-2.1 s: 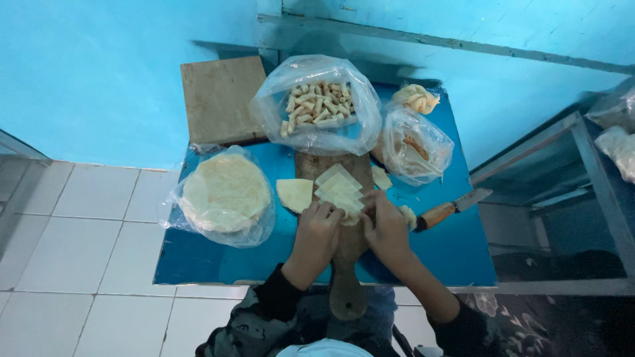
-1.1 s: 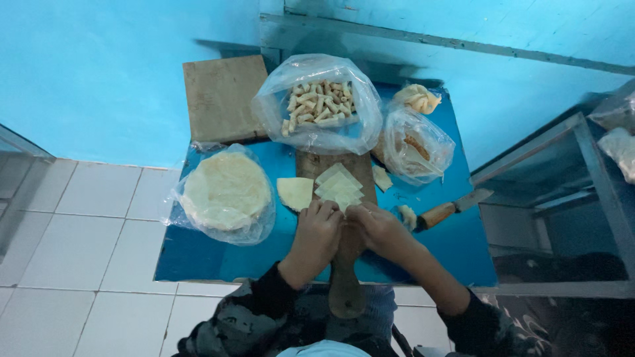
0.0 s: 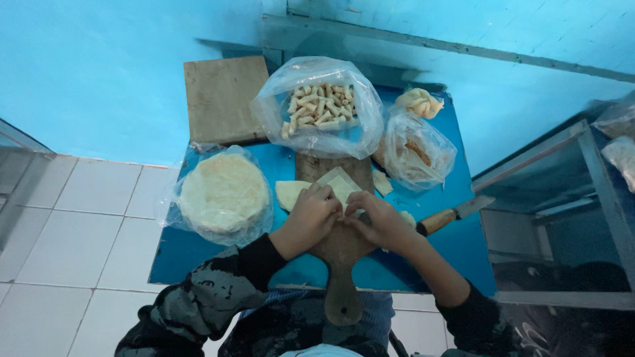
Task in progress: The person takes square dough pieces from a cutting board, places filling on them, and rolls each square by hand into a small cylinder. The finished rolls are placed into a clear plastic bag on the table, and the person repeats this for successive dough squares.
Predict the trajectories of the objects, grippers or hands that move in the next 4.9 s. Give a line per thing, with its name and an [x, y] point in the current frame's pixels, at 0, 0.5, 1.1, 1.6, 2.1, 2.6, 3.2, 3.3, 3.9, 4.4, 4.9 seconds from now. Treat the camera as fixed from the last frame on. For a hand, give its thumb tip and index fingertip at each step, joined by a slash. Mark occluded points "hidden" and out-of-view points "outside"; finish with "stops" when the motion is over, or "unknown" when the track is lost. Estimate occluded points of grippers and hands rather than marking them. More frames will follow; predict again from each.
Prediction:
thin pale dough wrapper: [343, 211] [344, 207] [342, 207] [340, 204] [339, 200] [345, 190] [355, 123] [357, 110] hidden hidden hidden
small white plastic spoon: [417, 164] [417, 164] [417, 164] [417, 164] [417, 164] [417, 164] [417, 164] [417, 162] [419, 155] [427, 152] [423, 158]
left hand: [337, 216]/[336, 213] [335, 216]/[336, 212] [339, 214]/[336, 208] [334, 211]/[335, 204] [335, 206]/[333, 202] [339, 200]/[333, 165] [317, 184]/[309, 157] [319, 185]/[311, 159] [328, 194]/[326, 178] [330, 214]/[317, 202] [326, 214]/[321, 202]
right hand: [351, 222]/[352, 207] [353, 215]/[350, 193] [350, 214]/[349, 201] [348, 211]/[345, 202] [348, 210]/[344, 202] [353, 197]/[354, 183] [356, 174]/[357, 152] [387, 143]/[401, 116] [425, 153]/[434, 141] [452, 145]/[467, 135] [434, 150]/[453, 139]

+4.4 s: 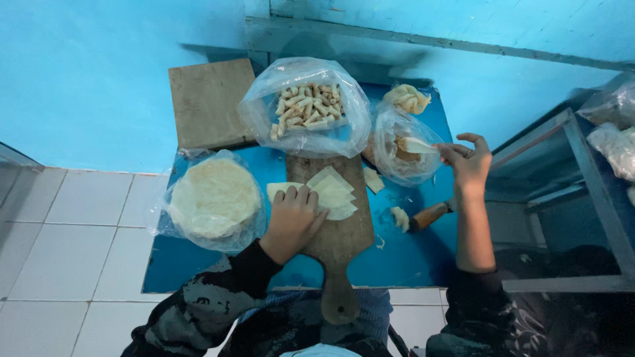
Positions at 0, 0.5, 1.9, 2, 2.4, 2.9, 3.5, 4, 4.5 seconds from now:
small white plastic spoon: [418, 147] [414, 153] [351, 197] [349, 199] [346, 202] [364, 190] [407, 155] stops
left hand: [325, 214]/[311, 202] [320, 214]/[314, 202] [318, 206]/[317, 189] [319, 205]/[318, 188] [319, 203]/[319, 187] [323, 206]/[323, 189] [330, 210]/[330, 203] [331, 214]/[329, 210] [333, 215]/[332, 206]
right hand: [442, 139]/[456, 129] [424, 145]/[443, 133] [370, 191]/[380, 178] [369, 194]/[378, 181] [367, 197]/[375, 187] [388, 180]/[399, 166] [402, 170]/[416, 149] [351, 209]/[357, 185] [339, 217]/[344, 202]

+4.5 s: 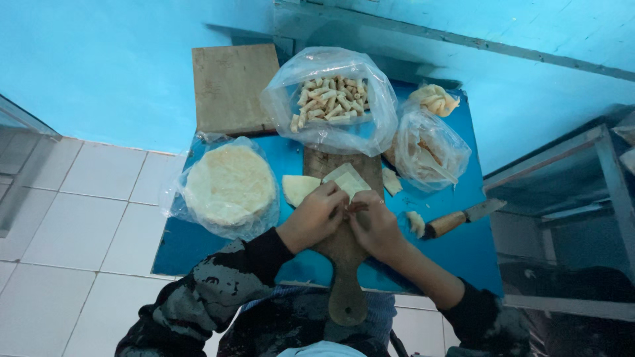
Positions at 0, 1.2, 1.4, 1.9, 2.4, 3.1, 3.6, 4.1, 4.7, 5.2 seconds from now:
left hand: [344, 213]/[344, 204] [339, 212]/[342, 208] [341, 204]/[344, 199] [342, 211]/[340, 205] [338, 203]/[340, 199] [338, 201]/[339, 198] [338, 199]/[341, 194] [332, 206]/[328, 196] [334, 208]/[331, 204] [338, 199]/[341, 196]
right hand: [350, 215]/[356, 200] [357, 208]/[360, 190] [356, 205]/[361, 184] [355, 210]/[356, 190] [356, 205]/[355, 180] [354, 203]/[352, 182] [353, 202]/[350, 182] [354, 200]/[353, 179] [354, 200]/[357, 174] [360, 205]/[362, 185]

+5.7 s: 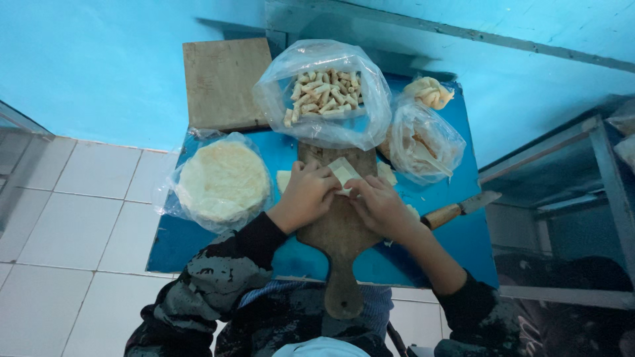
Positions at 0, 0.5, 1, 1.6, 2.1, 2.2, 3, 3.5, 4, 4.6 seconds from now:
left hand: [333, 193]/[336, 190] [335, 192]/[339, 189] [335, 190]/[341, 184] [335, 187]/[342, 173] [337, 188]/[340, 178] [336, 190]/[339, 186] [336, 190]/[335, 183] [331, 189]/[330, 186] [334, 194]/[338, 187] [334, 194]/[338, 185]
right hand: [355, 202]/[349, 187] [354, 200]/[345, 191] [354, 198]/[355, 186] [347, 201]/[341, 195] [355, 193]/[353, 177] [355, 193]/[352, 175] [349, 192]/[346, 174] [347, 190]/[346, 171] [347, 188]/[346, 168] [357, 195]/[349, 178]

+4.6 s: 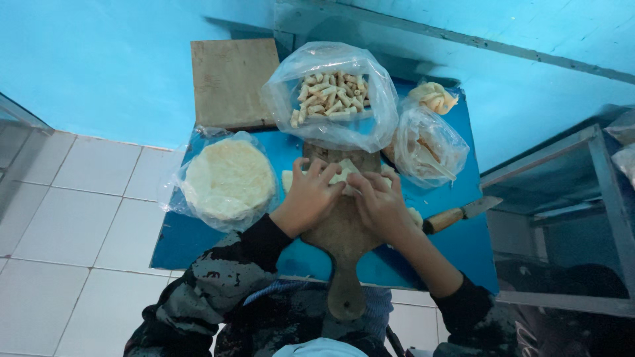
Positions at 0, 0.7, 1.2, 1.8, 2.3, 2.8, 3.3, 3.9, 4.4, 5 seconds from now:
thin pale dough wrapper: [344, 179] [345, 175] [349, 178] [350, 118] hidden hidden hidden hidden hidden hidden
small white plastic spoon: [428, 156] [428, 156] [428, 156] [428, 156] [428, 156] [427, 152] [428, 153] [389, 171] [359, 182] [374, 174]
left hand: [337, 195]/[340, 186] [339, 196]/[342, 189] [349, 186]/[345, 157] [329, 163]/[318, 141] [341, 183]/[337, 162] [342, 187]/[337, 171] [329, 187]/[319, 173] [332, 185]/[328, 179] [330, 182]/[331, 171] [337, 186]/[339, 174]
right hand: [359, 197]/[352, 179] [354, 184]/[351, 166] [359, 185]/[364, 155] [381, 154]/[389, 123] [438, 172]/[453, 156] [437, 152]/[439, 137] [451, 143]/[463, 133] [420, 167]/[428, 156] [381, 183]/[387, 172] [401, 176]/[410, 164]

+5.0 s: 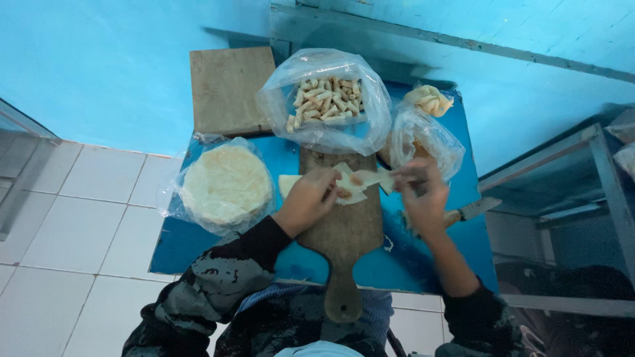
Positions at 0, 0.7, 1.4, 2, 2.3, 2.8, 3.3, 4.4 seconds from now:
thin pale dough wrapper: [349, 192] [352, 191] [345, 187] [346, 189] [347, 188] [344, 184] [345, 183] [346, 179]
small white plastic spoon: [372, 178] [423, 159] stops
left hand: [336, 190]/[337, 178] [342, 196]/[341, 192] [343, 194]/[345, 179] [340, 207]/[339, 192] [339, 197]/[340, 191] [338, 189]/[340, 186] stops
right hand: [399, 179]/[408, 166] [370, 195]/[381, 176] [350, 197]/[353, 175] [354, 196]/[358, 175] [352, 203]/[355, 183] [353, 192]/[351, 171] stops

